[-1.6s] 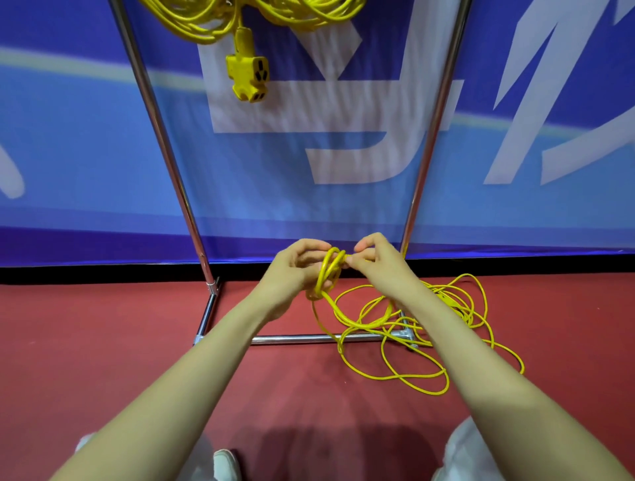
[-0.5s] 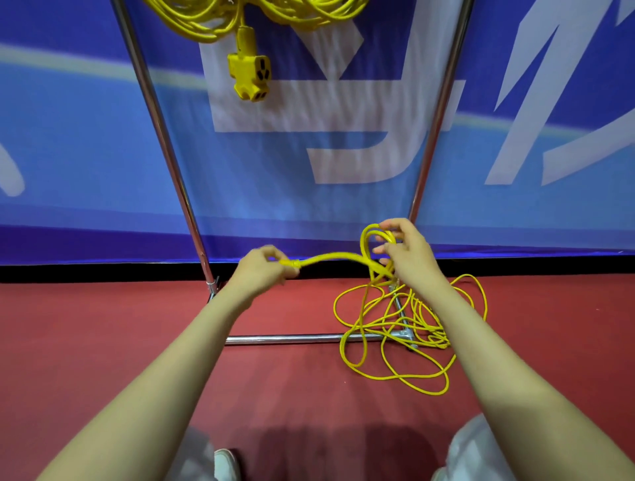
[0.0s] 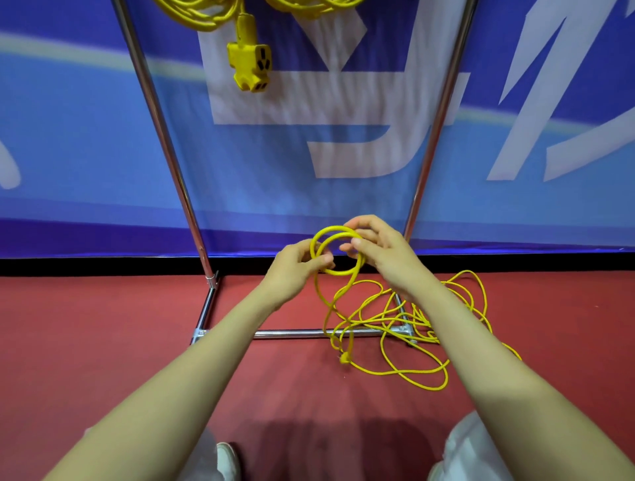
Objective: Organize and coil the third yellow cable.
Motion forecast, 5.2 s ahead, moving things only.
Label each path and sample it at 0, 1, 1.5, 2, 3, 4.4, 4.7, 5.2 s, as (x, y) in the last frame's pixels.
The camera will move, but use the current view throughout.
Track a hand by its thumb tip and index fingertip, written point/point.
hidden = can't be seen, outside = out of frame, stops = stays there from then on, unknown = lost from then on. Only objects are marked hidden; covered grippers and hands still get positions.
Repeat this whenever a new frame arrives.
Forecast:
left hand: (332, 256)/(333, 252) (290, 201)/(304, 201) (345, 283)/(340, 263) (325, 247)/(304, 231) (277, 214)/(284, 204) (257, 198)/(268, 188) (316, 230)/(326, 239) (295, 221)/(298, 227)
right hand: (352, 239)/(345, 229) (355, 284)/(355, 289) (368, 229)/(369, 238) (319, 286)/(329, 280) (347, 292)/(357, 285) (379, 304)/(372, 305) (334, 295)/(329, 273) (341, 273)/(341, 276)

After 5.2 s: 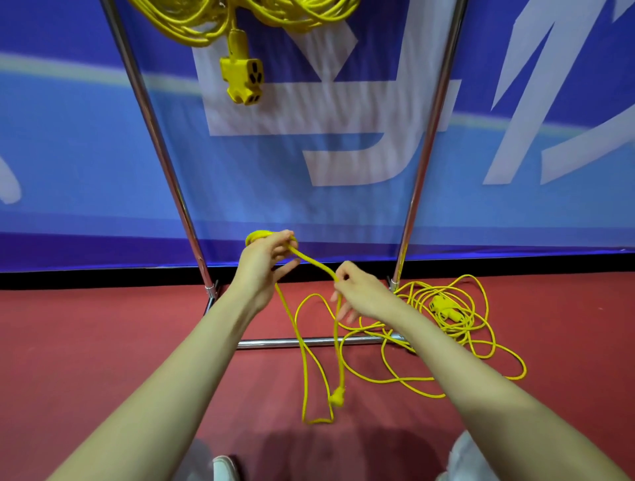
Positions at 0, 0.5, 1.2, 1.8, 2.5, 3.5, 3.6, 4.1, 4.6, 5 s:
left hand: (289, 231)/(292, 237) (280, 259)/(290, 263) (288, 256)/(296, 256) (290, 249)/(301, 248) (308, 245)/(318, 246) (252, 251)/(256, 247) (243, 253)/(247, 247) (255, 273)/(263, 280) (293, 246)/(293, 250) (294, 282)/(294, 265)
right hand: (336, 282)/(337, 284) (408, 247)/(407, 251) (357, 248)/(356, 256) (358, 243)/(350, 254) (335, 243)/(330, 236) (334, 302)/(342, 284) (321, 286)/(325, 287) (350, 237)/(348, 242) (357, 253)/(358, 251) (341, 243)/(341, 256)

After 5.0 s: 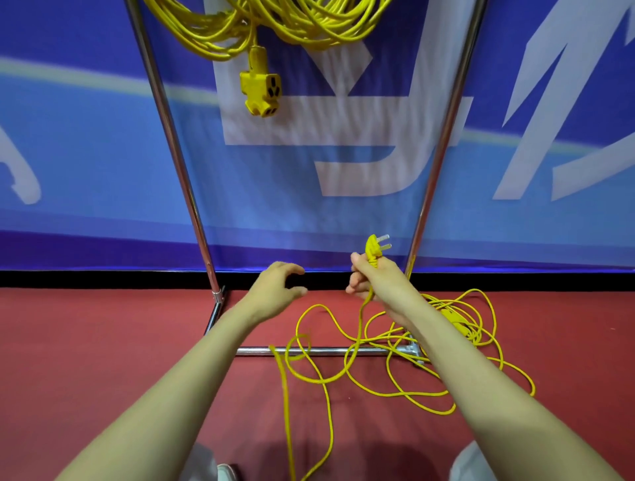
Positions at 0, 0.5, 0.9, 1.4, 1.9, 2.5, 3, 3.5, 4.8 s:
yellow extension cable: (387, 339) (390, 339) (388, 339) (390, 339) (390, 340) (386, 337) (382, 340) (385, 326) (380, 344)
left hand: (303, 291)/(304, 274) (306, 273)/(307, 276) (328, 255)/(329, 262) (308, 325)/(305, 321) (300, 276)/(303, 272) (307, 292)/(299, 284) (337, 300)/(342, 284) (314, 289)/(309, 273) (295, 241)/(310, 245)
right hand: (352, 254)/(351, 267) (356, 263)/(379, 236) (334, 274)/(340, 276) (382, 233)/(379, 234) (390, 258)/(394, 257) (372, 240)/(362, 238) (336, 286)/(336, 289) (373, 253)/(367, 248) (320, 304)/(319, 292)

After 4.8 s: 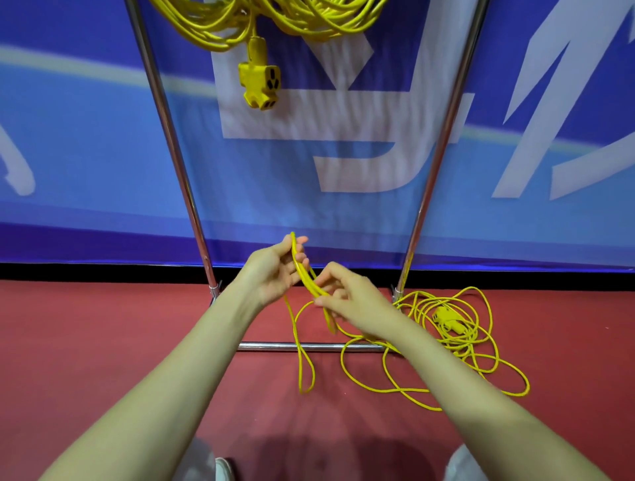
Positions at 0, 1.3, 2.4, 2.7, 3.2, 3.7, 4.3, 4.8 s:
left hand: (293, 236)/(308, 241) (316, 256)/(330, 277) (327, 278)/(337, 281) (342, 276)/(347, 282) (293, 226)/(306, 228) (290, 258)/(300, 269) (262, 237)/(274, 244) (272, 244)/(282, 248)
right hand: (317, 300)/(316, 288) (361, 250)/(355, 254) (370, 243)/(375, 241) (374, 227)/(368, 230) (325, 305)/(322, 307) (388, 242)/(375, 230) (379, 289)/(370, 289) (330, 318)/(321, 319)

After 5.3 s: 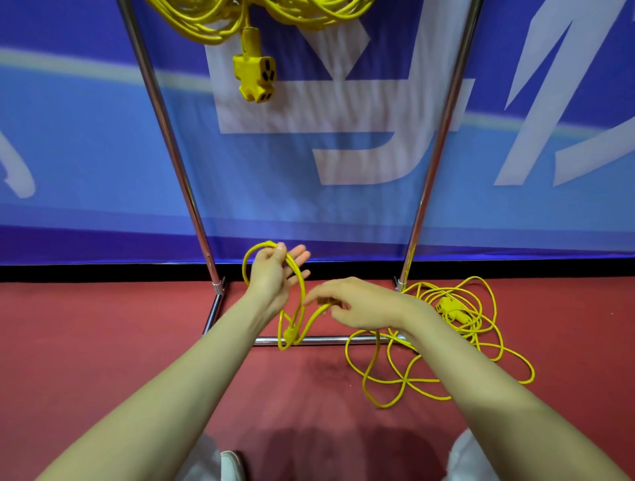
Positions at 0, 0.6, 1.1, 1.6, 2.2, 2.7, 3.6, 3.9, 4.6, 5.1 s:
yellow extension cable: (382, 335) (386, 334) (383, 324) (385, 324) (390, 330) (388, 324) (387, 322) (378, 331) (380, 327) (382, 325)
left hand: (283, 245)/(288, 248) (326, 259)/(330, 269) (293, 238)/(309, 247) (305, 240)/(317, 258) (313, 264)/(324, 280) (276, 242)/(287, 249) (313, 248)/(323, 251) (282, 228)/(294, 224) (310, 288)/(315, 293) (332, 277)/(329, 249)
right hand: (328, 306)/(311, 303) (315, 291)/(333, 263) (349, 282)/(358, 286) (341, 274)/(343, 262) (356, 255)/(354, 260) (381, 275)/(390, 284) (357, 234)/(351, 250) (338, 296)/(337, 296) (364, 236)/(353, 225) (368, 247)/(361, 240)

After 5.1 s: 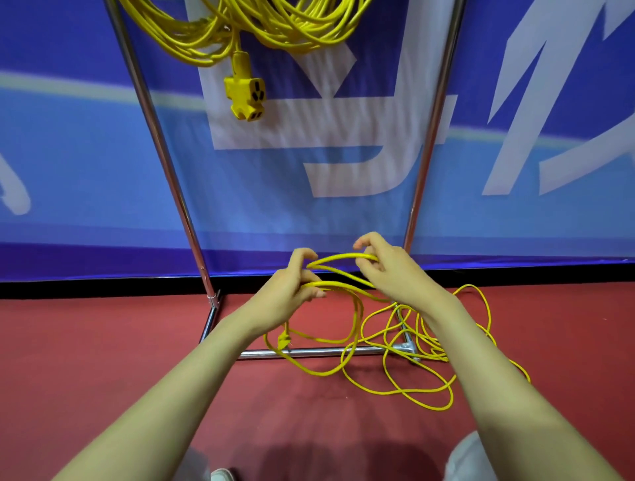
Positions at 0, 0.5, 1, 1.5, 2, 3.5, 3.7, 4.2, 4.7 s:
yellow extension cable: (372, 335) (367, 340) (372, 337) (367, 340) (366, 341) (358, 340) (363, 341) (375, 333) (370, 335)
left hand: (323, 288)/(319, 261) (320, 286)/(327, 286) (295, 273)/(302, 263) (306, 274)/(311, 273) (304, 263)/(312, 255) (317, 292)/(315, 309) (314, 288)/(311, 304) (252, 241)/(265, 252) (339, 289)/(338, 286)
right hand: (357, 258)/(350, 252) (337, 269)/(330, 267) (360, 260)/(351, 258) (334, 294)/(340, 275) (338, 282)/(336, 289) (346, 275)/(337, 277) (343, 273)/(335, 273) (379, 276)/(385, 274) (364, 235)/(363, 238)

